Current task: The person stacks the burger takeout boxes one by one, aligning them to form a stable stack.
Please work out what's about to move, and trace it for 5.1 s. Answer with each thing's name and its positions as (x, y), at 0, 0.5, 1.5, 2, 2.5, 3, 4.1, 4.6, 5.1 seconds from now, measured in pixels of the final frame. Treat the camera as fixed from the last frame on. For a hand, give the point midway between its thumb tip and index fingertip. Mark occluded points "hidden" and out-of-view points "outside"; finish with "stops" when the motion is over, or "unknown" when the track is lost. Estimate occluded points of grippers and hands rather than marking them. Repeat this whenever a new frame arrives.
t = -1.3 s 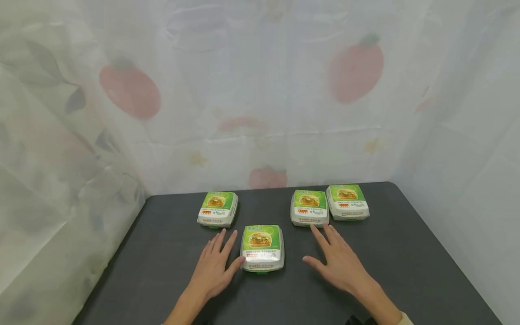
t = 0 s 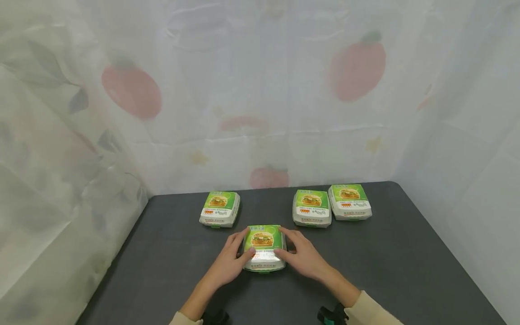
green and white burger box: (264, 247) (264, 248) (282, 248) (291, 257) (292, 263) stops
left hand: (247, 239) (247, 241) (265, 239) (273, 247) (275, 255) (264, 251) (225, 219) (215, 208) (214, 207)
right hand: (271, 239) (269, 241) (289, 241) (298, 248) (298, 255) stops

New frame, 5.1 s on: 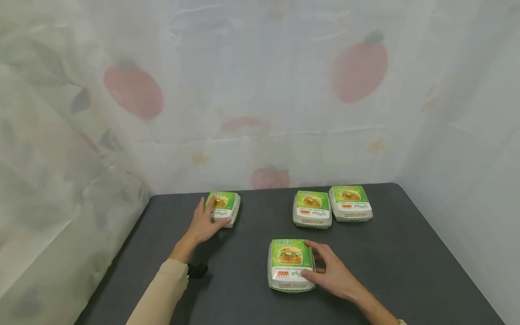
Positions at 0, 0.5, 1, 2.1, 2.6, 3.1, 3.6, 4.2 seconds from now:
green and white burger box: (222, 209) (221, 208) (221, 208) (232, 202) (242, 207) (251, 213) (260, 221) (273, 233)
left hand: (214, 207) (212, 209) (211, 208) (222, 205) (232, 212) (240, 218) (249, 226) (262, 237)

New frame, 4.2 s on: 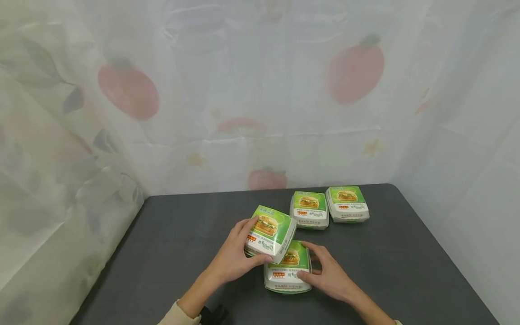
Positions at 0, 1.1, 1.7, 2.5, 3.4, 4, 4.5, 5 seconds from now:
green and white burger box: (270, 234) (278, 246) (281, 245) (288, 251) stops
left hand: (259, 238) (267, 249) (270, 250) (275, 255) (279, 253) stops
right hand: (294, 258) (297, 252) (292, 250) (301, 253) (318, 231) (336, 208) (348, 198) (350, 199)

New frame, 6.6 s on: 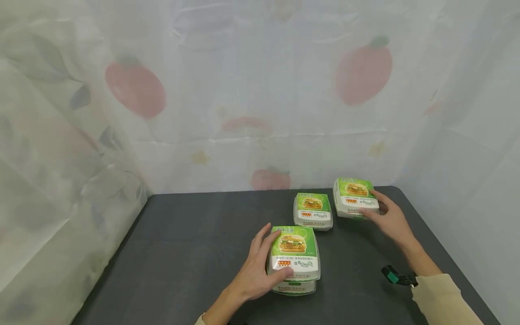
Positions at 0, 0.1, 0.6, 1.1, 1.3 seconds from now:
green and white burger box: (356, 198) (356, 196) (350, 195) (343, 199) (340, 201)
right hand: (363, 199) (363, 198) (359, 198) (354, 203) (351, 207)

